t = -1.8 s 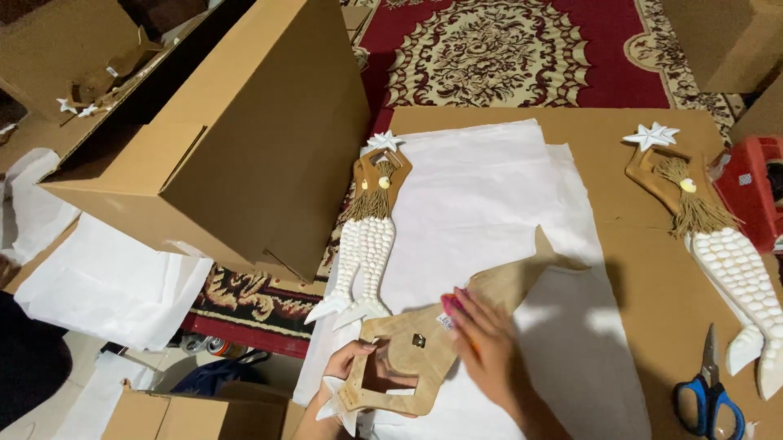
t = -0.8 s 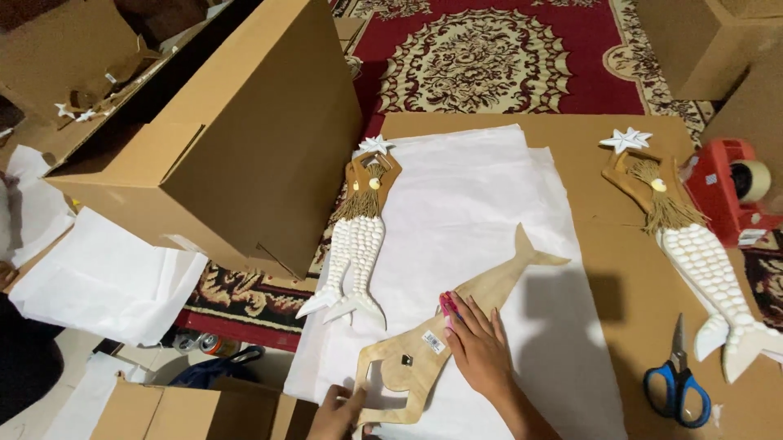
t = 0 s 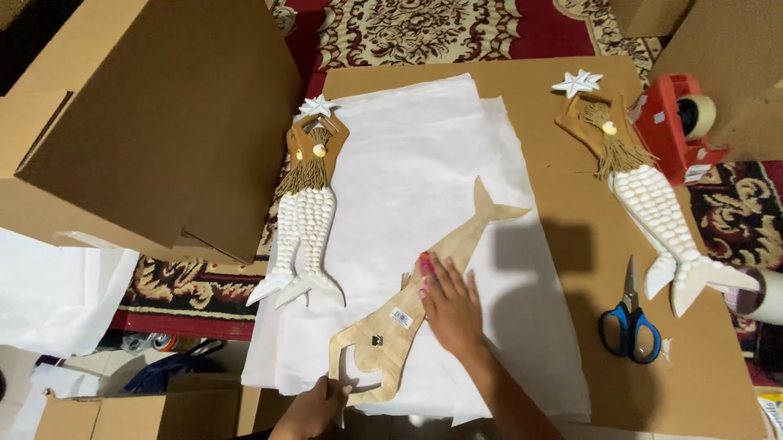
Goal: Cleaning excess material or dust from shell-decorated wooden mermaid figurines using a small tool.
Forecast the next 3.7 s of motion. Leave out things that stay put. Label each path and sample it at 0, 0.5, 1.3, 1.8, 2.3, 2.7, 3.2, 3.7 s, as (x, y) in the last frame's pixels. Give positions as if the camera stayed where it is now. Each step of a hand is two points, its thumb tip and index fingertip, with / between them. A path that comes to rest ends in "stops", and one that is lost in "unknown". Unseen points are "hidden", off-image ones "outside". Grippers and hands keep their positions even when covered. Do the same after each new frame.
small pink, orange and blue cloth: (427, 265) (462, 245) (477, 258) (449, 259) (448, 261) (446, 264) (459, 264) (437, 269)
right hand: (424, 291)/(424, 265) (453, 270)/(459, 240) (457, 280)/(476, 256) (438, 287)/(444, 257) (437, 290)/(446, 256) (438, 291)/(441, 261) (450, 285)/(458, 259) (433, 294)/(432, 267)

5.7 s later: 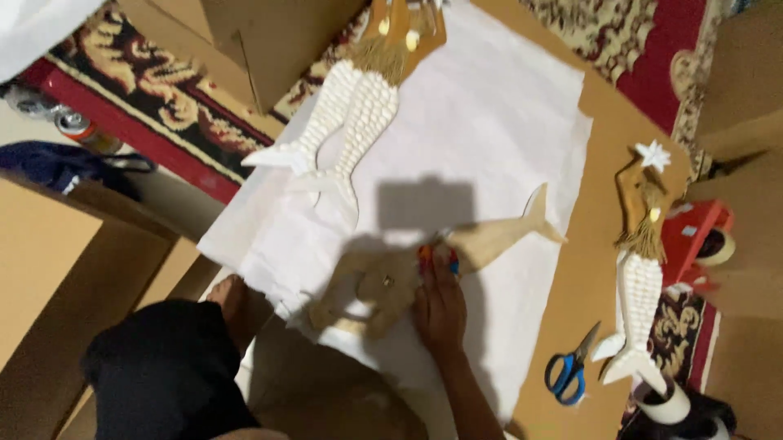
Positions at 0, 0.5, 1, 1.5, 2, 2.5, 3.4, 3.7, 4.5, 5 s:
wooden mermaid figurine with white shell tail: (437, 260) (437, 260) (437, 260) (445, 268) (442, 263) (447, 255) (451, 255) (450, 256) (456, 254) (471, 258)
small pink, orange and blue cloth: (436, 258) (426, 281) (447, 278) (447, 280) (427, 294) (427, 295) (416, 305) (405, 324) (411, 316) (433, 265)
right hand: (420, 288)/(423, 260) (411, 316)/(411, 285) (439, 313)/(442, 284) (440, 308)/(445, 281) (428, 314)/(427, 301) (434, 311)/(421, 291) (413, 330)/(411, 311) (404, 346)/(397, 331) (413, 343)/(407, 320) (423, 283)/(418, 262)

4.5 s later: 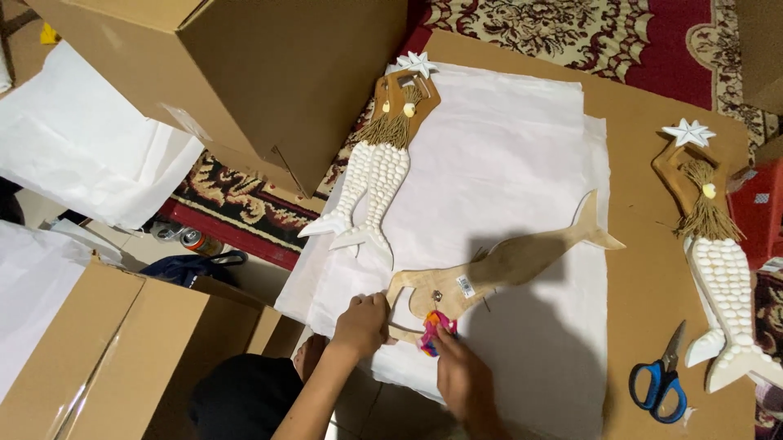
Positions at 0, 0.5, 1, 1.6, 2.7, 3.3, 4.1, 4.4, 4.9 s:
wooden mermaid figurine with white shell tail: (485, 274) (495, 273) (499, 274) (498, 276) (504, 271) (505, 268) stops
small pink, orange and blue cloth: (437, 330) (437, 277) (416, 297) (397, 323) (398, 354) (401, 348) (486, 323) (469, 305) (469, 302)
left hand: (391, 342)/(382, 315) (410, 345)/(409, 307) (399, 306)/(408, 310) (394, 281)/(393, 308) (390, 281)/(406, 311) (394, 296)/(405, 300) (409, 306)/(397, 299) stops
right hand: (444, 354)/(434, 333) (433, 294)/(423, 276) (412, 317)/(395, 299) (407, 346)/(393, 326) (409, 376)/(395, 367) (421, 363)/(405, 350) (505, 333)/(489, 324) (450, 326)/(458, 291) (471, 310)/(465, 285)

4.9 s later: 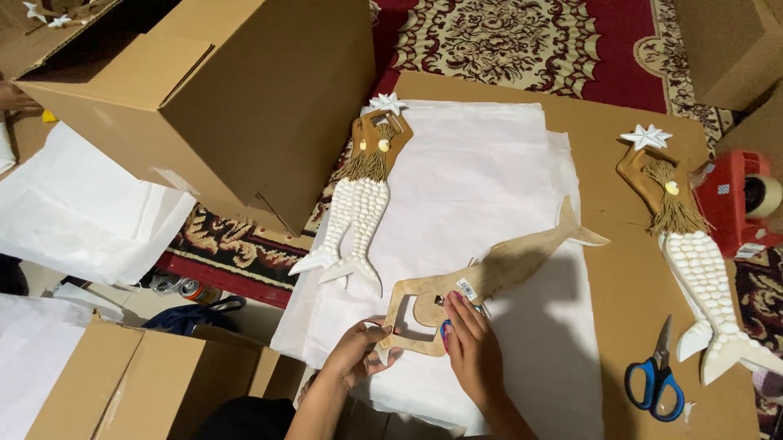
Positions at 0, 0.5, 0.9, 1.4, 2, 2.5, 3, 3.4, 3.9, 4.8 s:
wooden mermaid figurine with white shell tail: (478, 280) (477, 280) (478, 280) (470, 280) (467, 283) (451, 293) (451, 291) (449, 286) (416, 307) (414, 306)
small pink, orange and blue cloth: (450, 318) (459, 299) (467, 297) (463, 271) (495, 261) (460, 281) (491, 260) (525, 249) (492, 281) (508, 271)
left hand: (391, 328)/(381, 323) (388, 325)/(379, 321) (385, 330)/(383, 324) (374, 318)/(369, 323) (369, 317)/(364, 327) (344, 320)/(326, 344) (345, 320)/(331, 342) (328, 308)/(326, 321) (273, 304)/(264, 321) (263, 296)/(294, 291)
right hand: (454, 326)/(444, 302) (460, 313)/(453, 289) (464, 311)/(457, 288) (460, 293)/(452, 266) (484, 279)/(487, 254) (445, 288)/(451, 257) (481, 272)/(479, 246) (527, 263)/(512, 242) (495, 296)/(486, 275) (511, 275)/(510, 256)

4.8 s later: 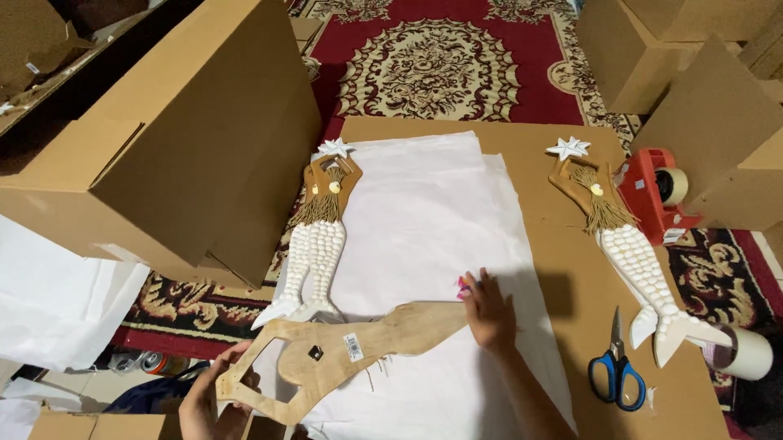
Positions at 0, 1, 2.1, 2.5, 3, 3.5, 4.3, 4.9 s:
small pink, orange and blue cloth: (466, 288) (450, 308) (443, 307) (401, 317) (434, 309) (435, 319) (495, 308) (498, 309)
left hand: (218, 354)/(252, 343) (212, 355)/(244, 343) (215, 356)/(247, 343) (213, 358)/(246, 345) (216, 361)/(245, 347) (216, 358)/(247, 344) (218, 357)/(248, 345) (147, 383)/(209, 333)
right hand: (468, 292)/(467, 273) (422, 333)/(417, 304) (446, 325)/(431, 305) (399, 332)/(395, 303) (436, 321)/(434, 295) (394, 338)/(387, 308) (487, 324)/(486, 295) (499, 317)/(510, 288)

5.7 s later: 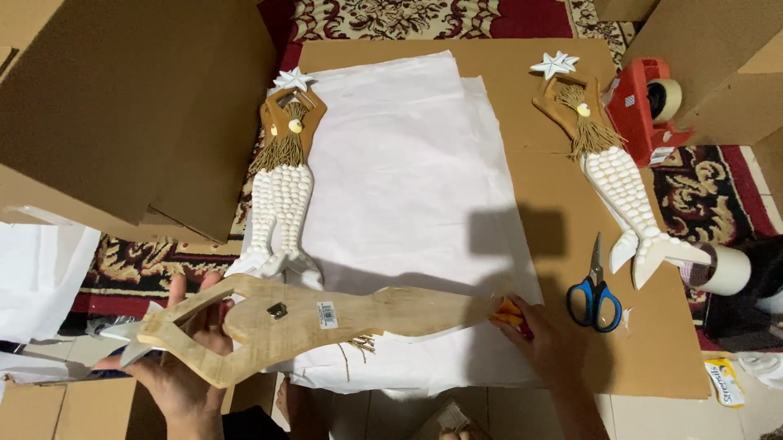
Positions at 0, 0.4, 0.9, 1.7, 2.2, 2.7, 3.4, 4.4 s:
wooden mermaid figurine with white shell tail: (357, 315) (347, 312) (370, 257) (384, 249) (385, 249) (385, 247) (395, 249) (392, 246)
small pink, orange and blue cloth: (510, 317) (516, 330) (471, 333) (429, 358) (410, 349) (433, 376) (452, 330) (445, 363)
left hand: (104, 364)/(183, 278) (157, 321)/(193, 272) (338, 322)/(350, 304) (435, 386)/(420, 355) (418, 386)/(415, 343) (415, 385)/(410, 334) (431, 364)/(422, 360) (396, 323)/(419, 348)
right hand: (497, 323)/(514, 296) (499, 335)/(542, 349) (470, 335)/(460, 336) (436, 343)/(417, 349) (412, 345)/(409, 338) (420, 333)/(429, 384) (456, 329)/(455, 313) (459, 359)/(436, 355)

